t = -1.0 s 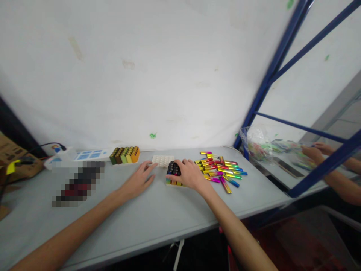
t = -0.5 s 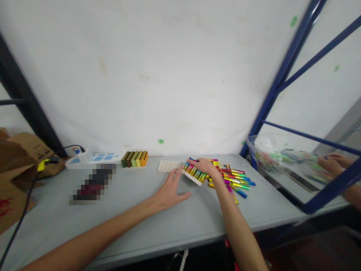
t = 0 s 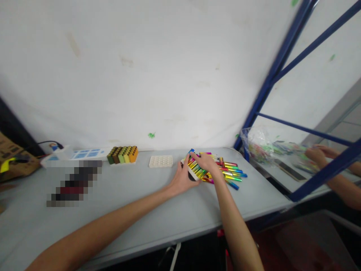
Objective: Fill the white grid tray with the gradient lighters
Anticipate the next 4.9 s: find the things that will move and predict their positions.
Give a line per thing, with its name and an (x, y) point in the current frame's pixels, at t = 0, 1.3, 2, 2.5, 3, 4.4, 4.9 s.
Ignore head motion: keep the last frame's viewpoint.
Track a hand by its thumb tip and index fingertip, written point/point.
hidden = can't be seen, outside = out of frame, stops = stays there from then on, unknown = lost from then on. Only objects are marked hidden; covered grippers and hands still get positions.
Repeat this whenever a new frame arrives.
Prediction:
bunch of gradient lighters: (197, 166) (205, 167) (206, 168) (208, 169) (207, 168) (209, 171) (210, 170)
left hand: (200, 181)/(190, 154) (203, 180)/(201, 154) (204, 180)/(198, 154) stops
right hand: (190, 152)/(198, 160) (199, 157)/(195, 158) (200, 159)/(197, 159) (206, 155)/(202, 156) (211, 155)/(208, 155) (198, 161)/(193, 159) (207, 159)/(202, 158)

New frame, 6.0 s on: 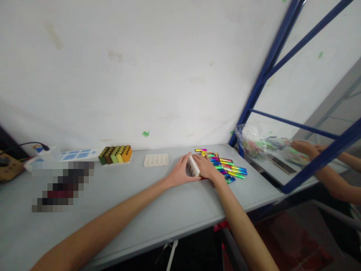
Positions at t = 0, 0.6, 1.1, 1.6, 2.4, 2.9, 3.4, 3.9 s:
white grid tray: (193, 166) (193, 167) (193, 167) (191, 166) (180, 169) (187, 169) (174, 171) (158, 183)
bunch of gradient lighters: (215, 166) (207, 167) (217, 167) (209, 168) (214, 169) (217, 170) stops
left hand: (200, 179)/(193, 152) (200, 178)/(192, 152) (200, 178)/(192, 152) (199, 178)/(192, 153) (187, 182)/(184, 158) (193, 182)/(189, 158) (180, 184)/(177, 161) (162, 194)/(158, 179)
right hand: (194, 163)/(189, 158) (201, 157)/(197, 155) (195, 167)/(190, 159) (198, 160)/(195, 158) (191, 165)/(187, 161) (188, 171)/(184, 162) (187, 167)/(184, 162) (181, 177)/(180, 166)

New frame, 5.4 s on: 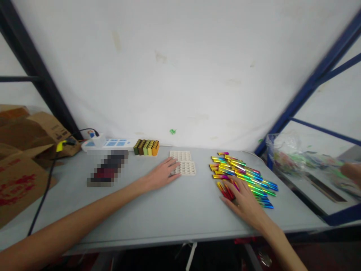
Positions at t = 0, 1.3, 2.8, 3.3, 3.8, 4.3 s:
white grid tray: (185, 169) (182, 172) (188, 180) stops
blue-gold gradient lighter: hidden hidden (184, 152) (181, 159) (180, 156) (180, 156)
left hand: (179, 175)/(181, 165) (177, 178)/(178, 167) (184, 188)/(187, 175) stops
right hand: (224, 197)/(222, 182) (237, 185)/(242, 175) (184, 155)/(182, 152) (177, 162)/(177, 159) (179, 160)/(180, 159) (179, 161)/(180, 158)

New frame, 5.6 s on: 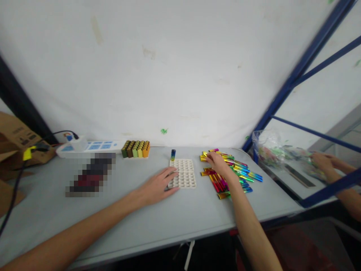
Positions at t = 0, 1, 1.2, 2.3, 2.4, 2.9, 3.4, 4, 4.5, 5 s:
blue-gold gradient lighter: (208, 157) (177, 158) stops
magenta-gold gradient lighter: hidden hidden hidden hidden hidden (205, 156) (195, 153) (189, 158) (186, 154) (182, 156)
right hand: (206, 158)/(205, 159) (173, 162)/(176, 161) (175, 163)/(175, 159) (178, 159)/(177, 158) (178, 160)/(177, 157) (206, 160)/(205, 160) (192, 153)/(190, 151) (183, 159)/(184, 159) (184, 156)/(183, 149) (180, 158)/(179, 155)

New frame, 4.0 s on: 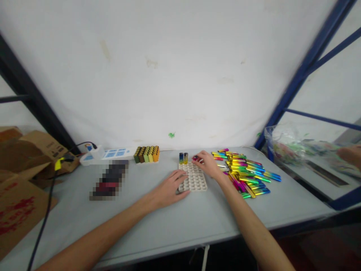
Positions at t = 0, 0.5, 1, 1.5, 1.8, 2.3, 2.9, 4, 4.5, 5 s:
magenta-gold gradient lighter: (197, 160) (194, 156) (190, 158) stops
gold gradient lighter with dark top: hidden hidden hidden hidden hidden (217, 158) (210, 152) (197, 158) stops
right hand: (192, 161)/(193, 160) (193, 158)/(191, 150) (189, 160)/(188, 157) (206, 157)/(202, 152) (214, 158)/(211, 157) (214, 160)/(215, 159) (209, 152)/(207, 155) (196, 159)/(195, 158) (196, 164)/(196, 163) (218, 155)/(214, 150)

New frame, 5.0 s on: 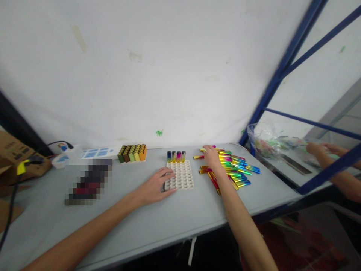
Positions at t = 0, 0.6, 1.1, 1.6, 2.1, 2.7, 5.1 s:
blue-gold gradient lighter: hidden hidden hidden (206, 154) (197, 151) (189, 153) (187, 156)
right hand: (205, 152)/(202, 148) (210, 156)/(206, 150) (209, 153)/(204, 148) (202, 155)/(204, 156) (193, 152)/(194, 151) (186, 155)/(190, 158) unknown

